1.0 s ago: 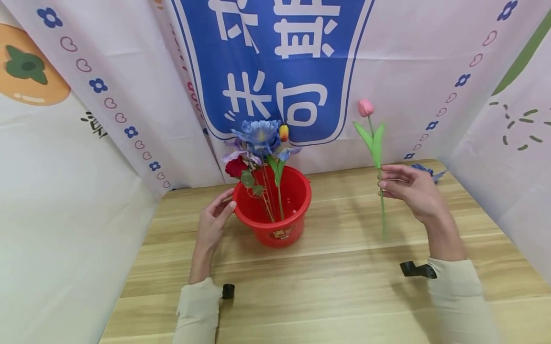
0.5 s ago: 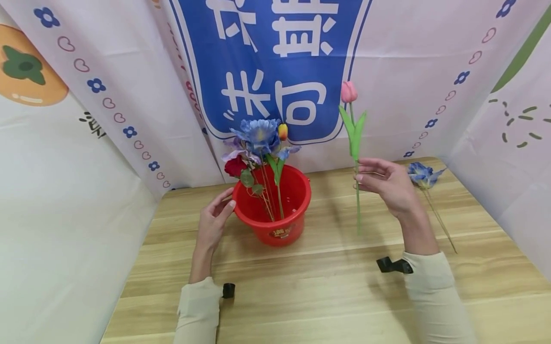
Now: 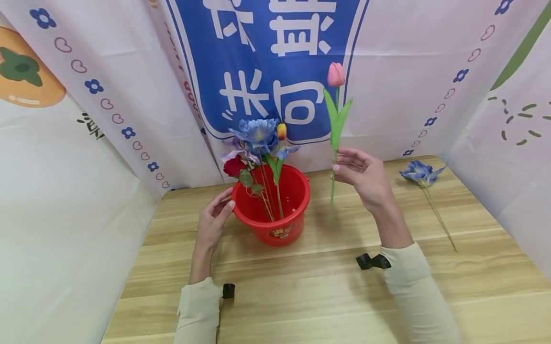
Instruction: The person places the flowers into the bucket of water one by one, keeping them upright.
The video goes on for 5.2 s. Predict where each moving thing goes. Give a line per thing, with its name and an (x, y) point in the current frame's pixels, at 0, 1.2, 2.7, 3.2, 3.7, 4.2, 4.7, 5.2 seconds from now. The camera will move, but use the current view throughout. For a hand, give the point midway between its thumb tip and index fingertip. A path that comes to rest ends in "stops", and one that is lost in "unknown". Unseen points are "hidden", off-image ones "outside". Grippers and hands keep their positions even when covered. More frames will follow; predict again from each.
pink tulip with green leaves: (335, 140) (291, 137) (299, 145) (281, 153) (284, 151) (285, 169) stops
right hand: (326, 161) (284, 155) (292, 161) (278, 167) (278, 160) (294, 163) (324, 167) (358, 170)

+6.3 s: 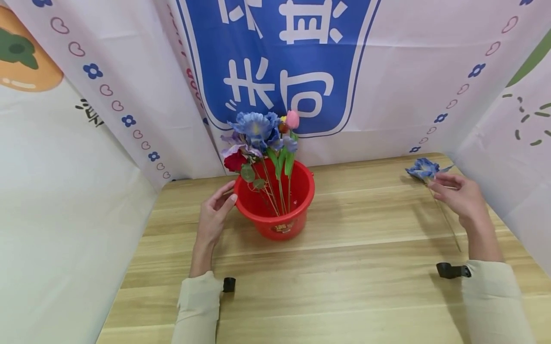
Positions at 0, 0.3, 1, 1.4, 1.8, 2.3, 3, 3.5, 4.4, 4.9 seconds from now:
blue iris flower: (432, 188) (432, 188) (435, 193) (434, 192) (416, 176) (386, 163) (357, 152) (343, 138) (314, 127) (308, 124)
right hand: (422, 180) (431, 187) (427, 197) (423, 197) (405, 183) (377, 173) (346, 164) (331, 149) (305, 135) (299, 131)

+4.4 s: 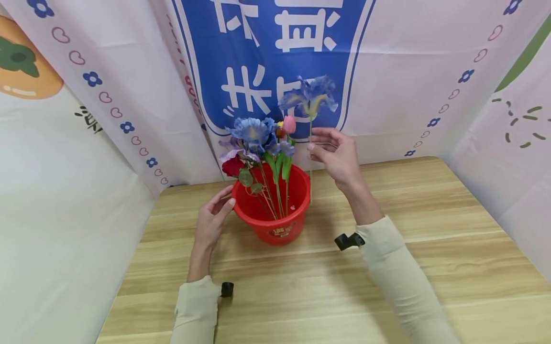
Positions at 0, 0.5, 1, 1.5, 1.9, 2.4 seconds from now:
blue iris flower: (310, 131) (304, 128) (295, 142) (292, 140) (288, 142) (286, 150)
right hand: (302, 139) (296, 135) (288, 150) (286, 147) (282, 148) (277, 157)

